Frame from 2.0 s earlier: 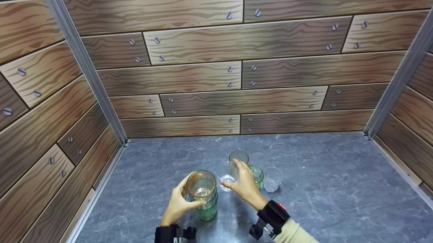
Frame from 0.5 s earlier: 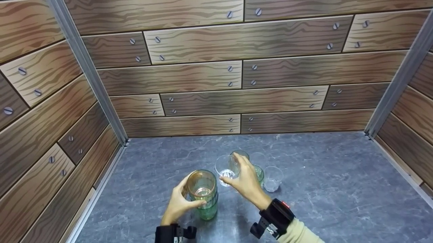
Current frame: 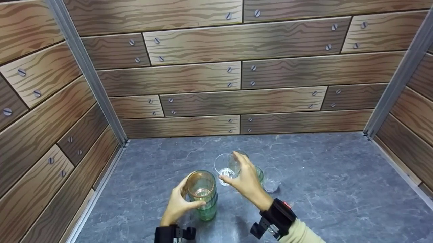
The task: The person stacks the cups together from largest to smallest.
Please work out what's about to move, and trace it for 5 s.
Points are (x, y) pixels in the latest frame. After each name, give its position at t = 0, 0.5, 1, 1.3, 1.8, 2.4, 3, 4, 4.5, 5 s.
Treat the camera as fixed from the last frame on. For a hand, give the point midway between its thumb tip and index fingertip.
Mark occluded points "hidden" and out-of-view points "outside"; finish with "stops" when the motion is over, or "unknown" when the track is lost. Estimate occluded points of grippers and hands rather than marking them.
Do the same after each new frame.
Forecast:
clear glass cup: (227, 169) (226, 167) (225, 167) (224, 166) (224, 165) (222, 163) (220, 164) (210, 168) (207, 170) (203, 176)
right hand: (233, 166) (232, 164) (231, 164) (230, 163) (230, 162) (229, 161) (225, 163) (216, 168) (214, 171) (209, 175)

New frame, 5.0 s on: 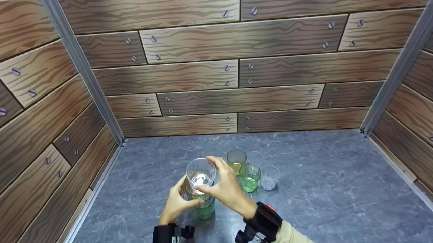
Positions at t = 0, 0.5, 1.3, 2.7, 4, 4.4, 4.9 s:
clear glass cup: (201, 174) (200, 176) (200, 180) stops
right hand: (207, 173) (206, 175) (205, 178) (205, 179) (226, 163) (230, 163) (233, 162)

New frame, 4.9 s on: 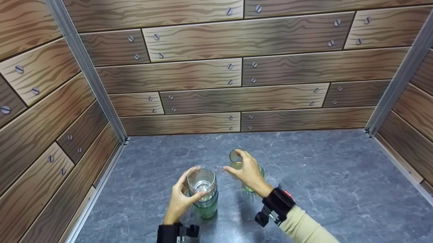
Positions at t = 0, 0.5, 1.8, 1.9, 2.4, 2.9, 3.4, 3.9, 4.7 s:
right hand: (235, 161) (238, 158) (245, 158) stops

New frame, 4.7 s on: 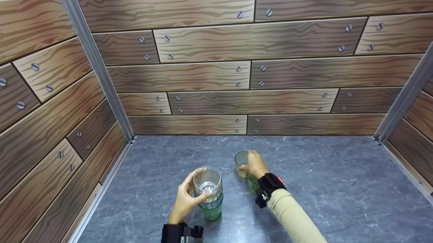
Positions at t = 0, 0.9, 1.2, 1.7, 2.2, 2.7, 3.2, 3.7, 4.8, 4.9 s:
right hand: (249, 163) (244, 161) (243, 161) (242, 162) (243, 162) (243, 163) (241, 163) stops

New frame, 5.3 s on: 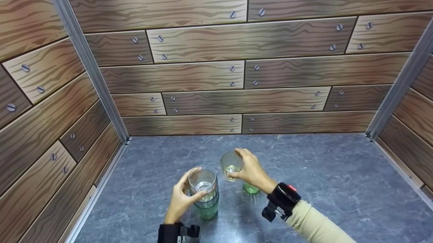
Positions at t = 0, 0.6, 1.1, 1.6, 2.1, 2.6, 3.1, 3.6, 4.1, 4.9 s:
yellow-tinted glass cup: (231, 165) (229, 166) (228, 165) (228, 163) (228, 160) (227, 158) (223, 157) (220, 157) (215, 159) (208, 162)
right hand: (237, 164) (234, 165) (233, 164) (232, 161) (232, 158) (232, 156) (228, 155) (224, 156) (220, 158) (214, 161)

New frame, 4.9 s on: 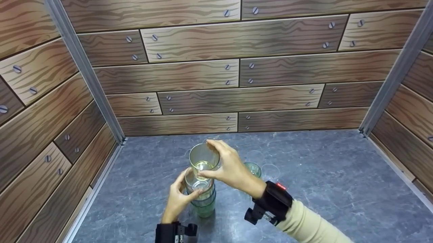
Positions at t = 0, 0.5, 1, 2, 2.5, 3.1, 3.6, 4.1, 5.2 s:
yellow-tinted glass cup: (204, 160) (200, 163) (199, 166) (199, 171) (198, 173) stops
right hand: (210, 159) (207, 161) (204, 163) (203, 168) (202, 170) (202, 171) (206, 169) (220, 167) (242, 171)

